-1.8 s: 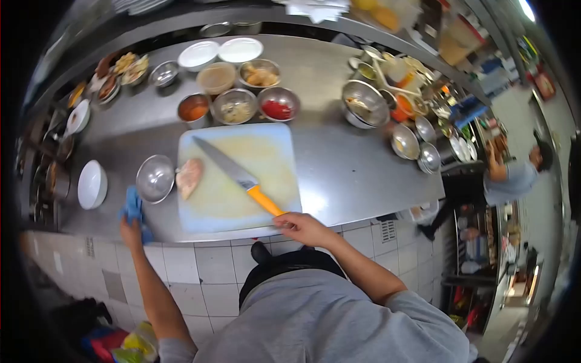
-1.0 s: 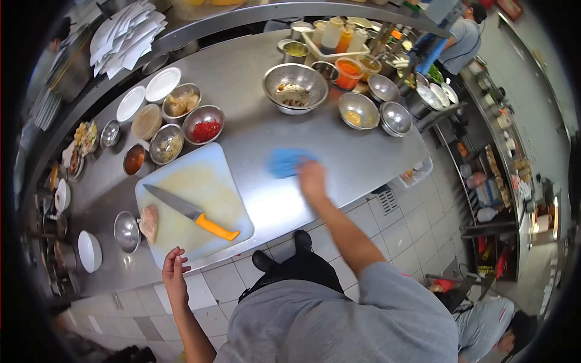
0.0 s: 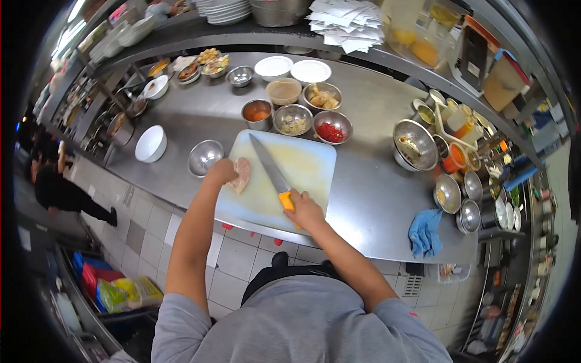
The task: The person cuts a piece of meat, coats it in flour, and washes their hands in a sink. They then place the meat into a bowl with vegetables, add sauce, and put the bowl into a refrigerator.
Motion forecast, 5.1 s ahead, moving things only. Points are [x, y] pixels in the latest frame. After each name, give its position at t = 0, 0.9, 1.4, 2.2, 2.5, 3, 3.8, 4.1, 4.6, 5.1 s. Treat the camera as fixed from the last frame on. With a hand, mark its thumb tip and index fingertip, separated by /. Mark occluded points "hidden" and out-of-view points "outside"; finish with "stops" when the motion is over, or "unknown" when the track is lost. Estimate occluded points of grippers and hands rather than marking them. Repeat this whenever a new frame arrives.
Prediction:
knife with orange handle: [277, 178] [341, 207] [327, 224] [291, 186] stops
piece of raw chicken: [240, 175] [335, 196] [338, 198] [338, 198] [338, 198] [338, 198] [338, 198] [338, 198] [338, 198] [350, 187]
steel pot of flour: hidden hidden hidden hidden hidden hidden [400, 207] [383, 232] [393, 236] [386, 231]
left hand: [234, 173]/[228, 172] [325, 197]/[322, 194] [319, 200]/[317, 198] [309, 216]/[307, 218] [374, 207]/[379, 192] unknown
right hand: [289, 212]/[297, 189] [330, 238]/[339, 234] [324, 257]/[334, 253] [305, 225]/[309, 211] [386, 262]/[389, 260] [477, 265]/[483, 260] [401, 200]/[396, 190] [367, 207]/[355, 201] [399, 191]/[397, 188] [410, 242]/[411, 230]

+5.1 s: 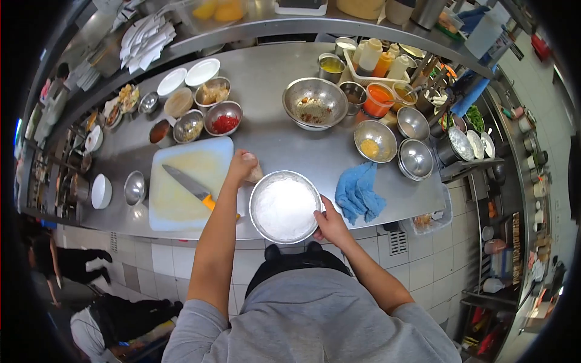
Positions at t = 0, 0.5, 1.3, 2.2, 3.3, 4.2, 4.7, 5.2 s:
piece of raw chicken: [252, 170] [276, 175] [288, 203] [288, 203] [288, 203] [288, 203] [281, 209] [282, 210]
steel pot of flour: [286, 207] [283, 199] [283, 199] [283, 199] [285, 195] [279, 198] [273, 199] [275, 200]
small steel bowl: [415, 159] [415, 159] [415, 159] [415, 159] [417, 160] [329, 162] [305, 158] [305, 158]
left hand: [259, 163]/[249, 154] [253, 161]/[252, 174] [310, 178]/[312, 171] [394, 196]/[379, 201] [255, 187]/[245, 176] [246, 194]/[245, 184] [240, 193]/[240, 183] [240, 194]/[239, 183]
right hand: [316, 213]/[319, 198] [282, 170]/[278, 172] [317, 188]/[320, 177] [379, 288]/[381, 283] [431, 159]/[436, 157] [346, 167]/[351, 166] [250, 202]/[254, 192] [264, 216]/[267, 194]

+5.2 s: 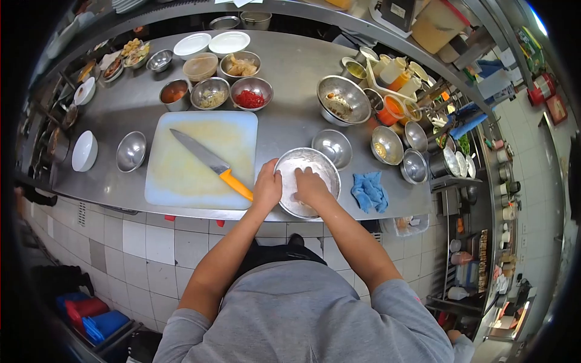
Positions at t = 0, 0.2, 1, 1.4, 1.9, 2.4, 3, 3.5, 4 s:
piece of raw chicken: [304, 195] [309, 185] [304, 172] [308, 172] [297, 167] [301, 180] [301, 174] [337, 149] [333, 149]
left hand: [277, 172]/[276, 161] [277, 172]/[276, 160] [303, 181]/[296, 172] [308, 175]/[302, 171] [292, 167]/[285, 158] [285, 165]/[280, 157] [284, 165]/[278, 156] [287, 166]/[282, 158] [288, 167]/[285, 158]
right hand: [296, 198]/[300, 176] [309, 187]/[312, 173] [311, 175]/[310, 170] [315, 179]/[311, 169] [310, 175]/[313, 164] [311, 174]/[309, 167] [312, 172]/[307, 170] [348, 148]/[342, 139] [334, 164]/[334, 157]

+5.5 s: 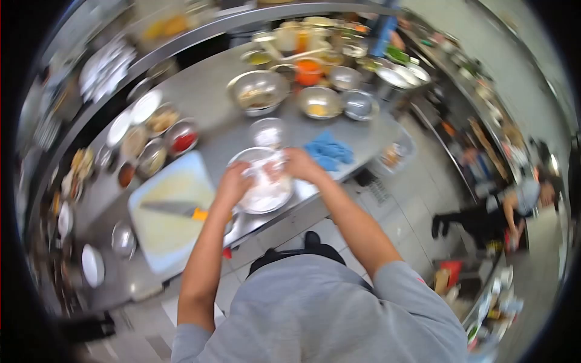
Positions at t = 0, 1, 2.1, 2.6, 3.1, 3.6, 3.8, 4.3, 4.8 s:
piece of raw chicken: [266, 172] [262, 177] [255, 194] [255, 182] [252, 178] [253, 174] [263, 142] [268, 137] hidden
left hand: [251, 179]/[248, 167] [258, 187]/[257, 176] [229, 173]/[219, 164] [228, 172]/[218, 163] [229, 172]/[221, 164] [229, 173]/[222, 165] stops
right hand: [279, 168]/[274, 163] [264, 172]/[253, 165] [254, 204]/[249, 194] [255, 177]/[249, 173] [252, 185]/[247, 178] [256, 173]/[253, 164] [265, 143]/[265, 132] [275, 137]/[274, 133] [266, 183]/[262, 177]

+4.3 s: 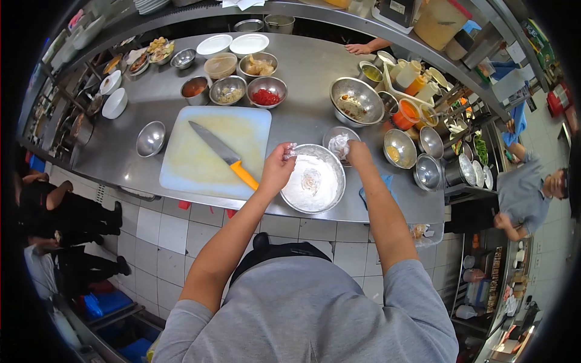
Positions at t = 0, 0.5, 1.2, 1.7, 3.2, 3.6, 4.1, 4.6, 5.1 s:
piece of raw chicken: [310, 181] [310, 185] [320, 175] [324, 179] [302, 176] [303, 175] [312, 171] [316, 166] [348, 146]
left hand: [294, 157]/[293, 146] [296, 158]/[293, 147] [313, 177]/[308, 174] [315, 182]/[317, 172] [293, 161]/[290, 146] [291, 162]/[289, 146] [309, 169]/[309, 161] [312, 163]/[310, 159] [310, 211]/[308, 202]
right hand: [348, 152]/[348, 147] [314, 185]/[315, 177] [326, 181]/[318, 173] [327, 178]/[320, 169] [316, 179]/[318, 172] [310, 180]/[315, 173] [318, 180]/[316, 170] [321, 177]/[325, 166] [353, 160]/[350, 152]

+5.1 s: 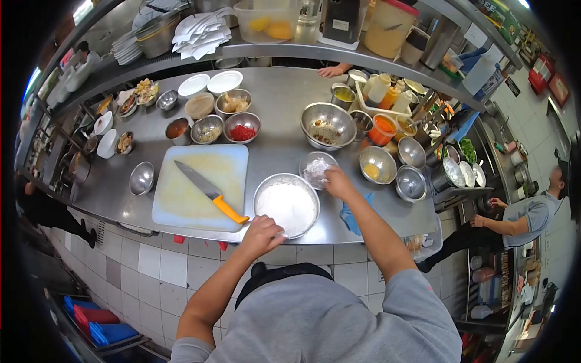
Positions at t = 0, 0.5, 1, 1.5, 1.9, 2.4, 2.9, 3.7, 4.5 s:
piece of raw chicken: [316, 171] [316, 171] [316, 171] [316, 171] [316, 171] [316, 171] [319, 176] [123, 297] [105, 332]
steel pot of flour: [286, 206] [285, 212] hidden outside hidden hidden hidden hidden hidden
small steel bowl: [319, 170] [319, 170] [319, 170] [319, 170] [319, 170] [319, 170] [319, 175] [121, 298] [103, 332]
left hand: [283, 237]/[280, 228] [296, 224]/[280, 219] unknown
right hand: [327, 183]/[323, 176] [340, 174]/[339, 166] [364, 212]/[360, 209] [384, 245]/[383, 237] [392, 272]/[390, 266] [395, 257]/[391, 251] [371, 276]/[367, 271] [218, 272]/[220, 267] [85, 248]/[86, 246]

